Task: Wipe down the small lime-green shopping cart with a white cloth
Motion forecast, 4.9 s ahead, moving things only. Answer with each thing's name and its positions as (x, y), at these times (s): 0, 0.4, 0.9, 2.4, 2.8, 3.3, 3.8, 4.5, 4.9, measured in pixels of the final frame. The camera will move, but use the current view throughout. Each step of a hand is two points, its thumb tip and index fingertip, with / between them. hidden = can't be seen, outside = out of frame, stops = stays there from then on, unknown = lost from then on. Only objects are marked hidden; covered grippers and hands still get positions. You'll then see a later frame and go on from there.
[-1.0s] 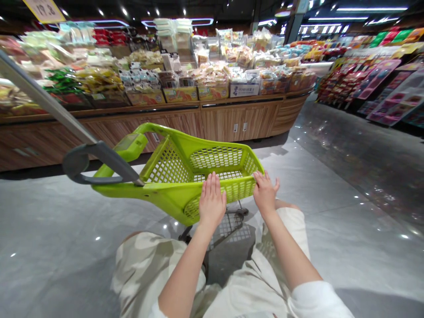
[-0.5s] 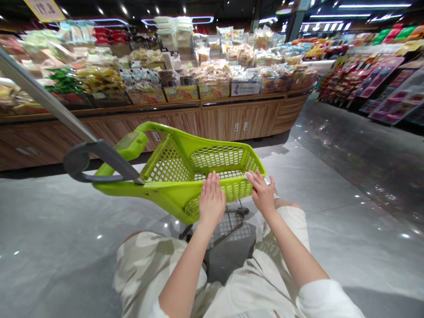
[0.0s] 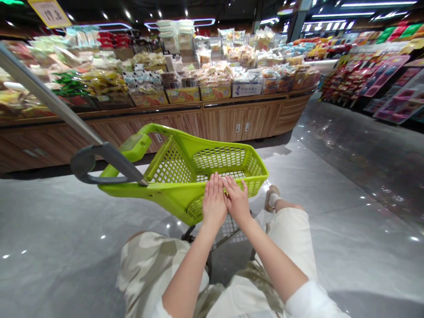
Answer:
small white cloth: (224, 180) (262, 176) (229, 180) hidden (262, 177) (226, 181) hidden hidden (232, 180)
right hand: (231, 194)/(221, 178) (268, 188)/(260, 174) (237, 194)/(224, 179) (228, 192)/(218, 179) (269, 185)/(261, 175) (234, 192)/(222, 181) (247, 189)/(237, 177) (257, 188)/(250, 176) (239, 191)/(228, 180)

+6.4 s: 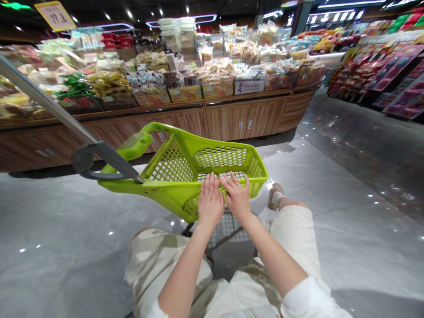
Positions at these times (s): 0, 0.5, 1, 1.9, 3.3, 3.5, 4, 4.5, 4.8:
small lime-green shopping cart: (195, 171) (194, 171) (192, 172) (199, 162) (197, 156) stops
small white cloth: (259, 177) (255, 178) (250, 180) (229, 202) (235, 174) (235, 175) (233, 175) (220, 186) (238, 171)
left hand: (220, 193)/(217, 175) (221, 192)/(217, 175) (217, 195)/(214, 177) (196, 180)/(195, 168) (211, 207)/(209, 186) stops
right hand: (228, 192)/(217, 179) (250, 188)/(241, 175) (259, 188)/(249, 178) (235, 212)/(227, 199) (240, 183)/(231, 171) (219, 202)/(208, 189) (239, 185)/(230, 173) (228, 190)/(218, 183) (242, 178)/(235, 168)

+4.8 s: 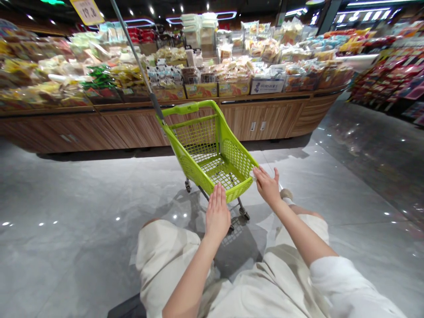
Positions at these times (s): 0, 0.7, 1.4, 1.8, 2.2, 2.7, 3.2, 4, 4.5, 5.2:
small white cloth: (254, 172) (256, 169) (257, 170) (257, 171) (257, 172) (255, 174) (253, 176) (246, 180) (241, 183) (234, 188)
right hand: (258, 179)/(251, 169) (262, 178)/(253, 167) (262, 178)/(254, 168) (234, 200)/(225, 187) (263, 178)/(255, 169) (234, 201)/(224, 191) (258, 183)/(250, 174) (258, 184)/(252, 173) (250, 192)/(239, 182) (242, 199)/(231, 188)

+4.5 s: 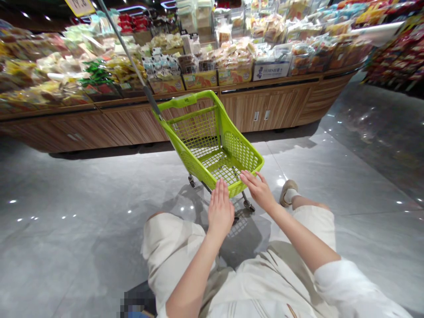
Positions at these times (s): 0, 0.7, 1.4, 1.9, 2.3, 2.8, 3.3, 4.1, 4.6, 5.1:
small white cloth: (242, 176) (234, 182) (237, 180) (239, 179) (250, 172) (249, 172) (248, 172) (239, 178) (255, 167) (230, 185)
right hand: (251, 185)/(239, 175) (243, 193)/(231, 182) (239, 197)/(226, 186) (245, 190)/(234, 177) (258, 179)/(247, 169) (231, 199)/(220, 187) (253, 182)/(243, 171) (246, 189)/(235, 176) (262, 174)/(252, 164) (236, 195)/(225, 185)

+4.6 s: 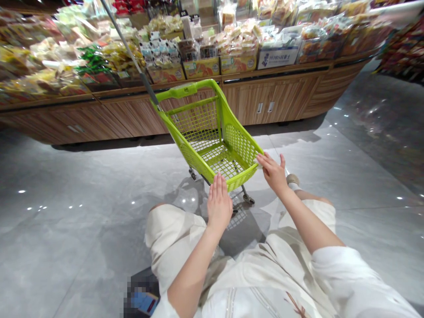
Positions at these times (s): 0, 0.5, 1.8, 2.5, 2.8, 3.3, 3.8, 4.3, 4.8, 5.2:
small white cloth: (258, 160) (232, 177) (238, 172) (246, 170) (242, 172) (235, 175) (263, 157) (250, 165) (236, 174) (257, 164)
right hand: (264, 166)/(255, 156) (237, 187)/(226, 178) (243, 183)/(233, 173) (249, 179)/(240, 168) (242, 183)/(232, 176) (240, 186)/(232, 174) (270, 165)/(261, 156) (240, 184)/(230, 177) (240, 184)/(230, 173) (264, 169)/(253, 161)

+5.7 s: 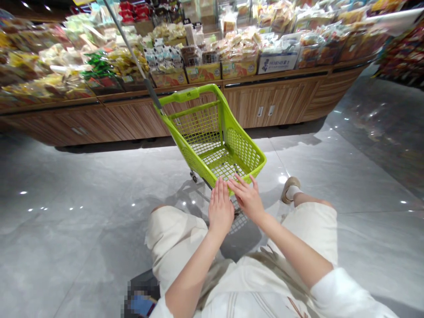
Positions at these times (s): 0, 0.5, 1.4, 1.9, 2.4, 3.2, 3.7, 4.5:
small lime-green shopping cart: (215, 140) (217, 140) (214, 140) (225, 143) (233, 142) (237, 140) stops
small white cloth: (262, 163) (266, 160) (248, 156) (238, 154) (247, 153) (245, 156) (235, 165) (244, 160)
left hand: (228, 201)/(226, 181) (232, 200)/(229, 181) (197, 186)/(199, 173) (220, 195)/(215, 177) (223, 199)/(216, 178) (228, 200)/(220, 179) (229, 200)/(222, 180) (231, 201)/(223, 181)
right hand: (235, 194)/(224, 184) (272, 164)/(262, 163) (207, 198)/(200, 193) (245, 161)/(234, 155) (252, 160)/(241, 153) (251, 162)/(239, 156) (243, 170)/(231, 166) (249, 167)/(239, 159)

